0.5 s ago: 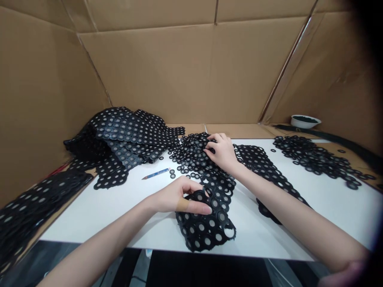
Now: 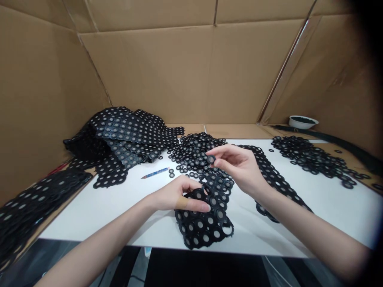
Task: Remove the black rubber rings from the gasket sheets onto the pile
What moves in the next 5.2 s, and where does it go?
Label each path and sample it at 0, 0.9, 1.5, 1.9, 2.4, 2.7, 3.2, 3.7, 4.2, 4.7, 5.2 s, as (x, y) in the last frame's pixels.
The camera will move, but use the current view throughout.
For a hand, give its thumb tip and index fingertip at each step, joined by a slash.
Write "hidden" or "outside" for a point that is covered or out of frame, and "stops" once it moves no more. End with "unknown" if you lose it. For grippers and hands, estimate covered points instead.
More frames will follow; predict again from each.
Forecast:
black perforated rubber gasket sheet: (206, 214) (206, 215) (206, 211) (208, 209) (209, 202) (209, 201) (208, 200) (210, 198) (209, 202) (211, 199) (207, 192)
black rubber ring: (211, 159) (227, 169) hidden hidden hidden hidden hidden hidden hidden hidden hidden
left hand: (210, 211)/(207, 208) (209, 211)/(207, 208) (210, 208)/(200, 206) (208, 205)/(206, 202) (204, 194)/(207, 188) (204, 194)/(207, 188) (203, 192)/(207, 186) (207, 197)/(208, 192) (209, 194)/(210, 193) (206, 196)/(206, 191) (203, 186)/(205, 182)
right hand: (211, 162)/(208, 155) (221, 176)/(228, 164) (319, 143)/(325, 145) (278, 144)/(280, 126) (238, 213)/(223, 184) (235, 215)/(225, 188) (232, 210)/(225, 190) (216, 203)/(216, 182) (214, 188)/(211, 188) (217, 185)/(210, 177) (216, 191)/(210, 174)

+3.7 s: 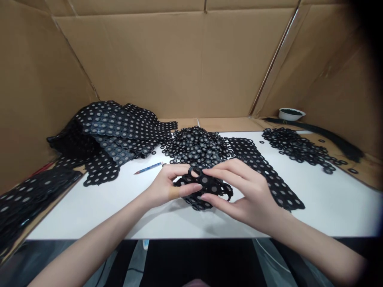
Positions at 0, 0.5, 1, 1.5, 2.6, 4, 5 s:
black perforated rubber gasket sheet: (202, 189) (201, 193) (203, 190) (200, 184) (196, 183) (169, 172) (194, 169)
left hand: (199, 188)/(201, 184) (201, 186)/(202, 184) (198, 187)/(198, 183) (195, 178)/(197, 174) (196, 174)/(193, 174) (163, 157)/(169, 148) (170, 158)/(175, 149)
right hand: (208, 193)/(207, 173) (205, 179)/(203, 179) (208, 176)/(202, 169) (208, 183)/(201, 167) (206, 179)/(199, 165) (191, 158)/(200, 159) (213, 160)/(220, 156)

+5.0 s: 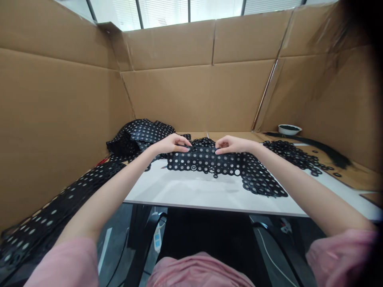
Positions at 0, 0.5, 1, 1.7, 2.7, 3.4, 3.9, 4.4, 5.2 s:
black perforated rubber gasket sheet: (203, 160) (203, 165) (198, 167) (195, 168) (194, 171) (194, 169) (197, 168) (199, 168) (198, 178)
blue pencil: (164, 167) (164, 167) (166, 162) (170, 151) (181, 162) (169, 147) (172, 151) (175, 155) (175, 155)
left hand: (189, 151)/(192, 147) (188, 159)/(190, 156) (172, 160)/(171, 160) (177, 154)/(173, 153) (184, 166)/(183, 168) (171, 149)/(170, 151) (172, 160)/(173, 161) (178, 155)/(178, 155) (201, 170)/(198, 171)
right hand: (216, 154)/(221, 153) (206, 162)/(212, 159) (195, 165)/(194, 163) (192, 167)/(189, 161) (192, 168)/(191, 164) (192, 167)/(190, 163) (194, 165)/(192, 159) (197, 165)/(194, 157) (202, 167)/(212, 172)

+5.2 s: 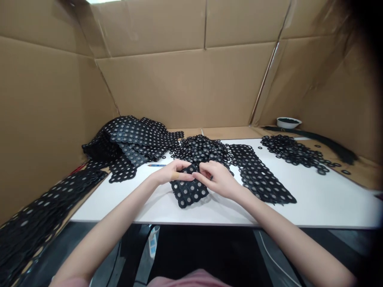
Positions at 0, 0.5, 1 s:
right hand: (195, 175)/(208, 180) (203, 169)/(210, 180) (203, 172)/(210, 183)

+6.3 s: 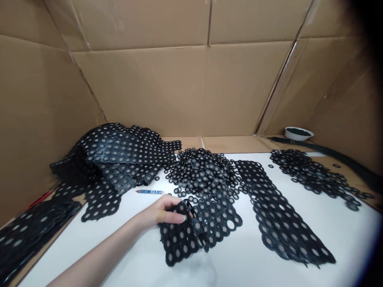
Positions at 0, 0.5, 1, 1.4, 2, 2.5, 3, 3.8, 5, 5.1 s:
black perforated rubber gasket sheet: (197, 227) (198, 237) (201, 247) (208, 236) (200, 226) (203, 225) (203, 229) (203, 226) (198, 224) (198, 224)
left hand: (186, 221)/(191, 218) (186, 231)/(192, 222) (194, 240)/(197, 230) (193, 228)/(195, 219) (196, 230)/(198, 218) (203, 222)/(201, 211) (205, 226)/(207, 216) (202, 223)/(199, 216) (198, 237)/(196, 223) (197, 238)/(195, 224)

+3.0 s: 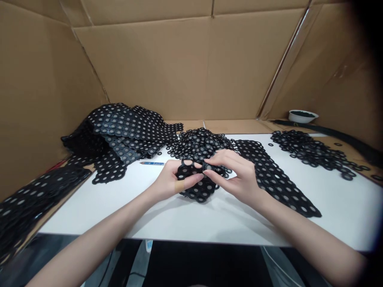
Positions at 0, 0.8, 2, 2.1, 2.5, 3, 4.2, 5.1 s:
left hand: (201, 178)/(204, 173) (198, 175)/(197, 174) (194, 182)/(193, 176) (193, 183)/(192, 177) (192, 183)/(190, 182) (192, 181)/(191, 180) (205, 183)/(202, 187) (194, 193)/(190, 194)
right hand: (208, 172)/(207, 166) (222, 155)/(206, 163) (209, 178)/(207, 161) (210, 177)/(207, 161) (218, 179)/(208, 163) (220, 176)/(210, 159) (204, 185)/(210, 176) (202, 182)/(192, 143)

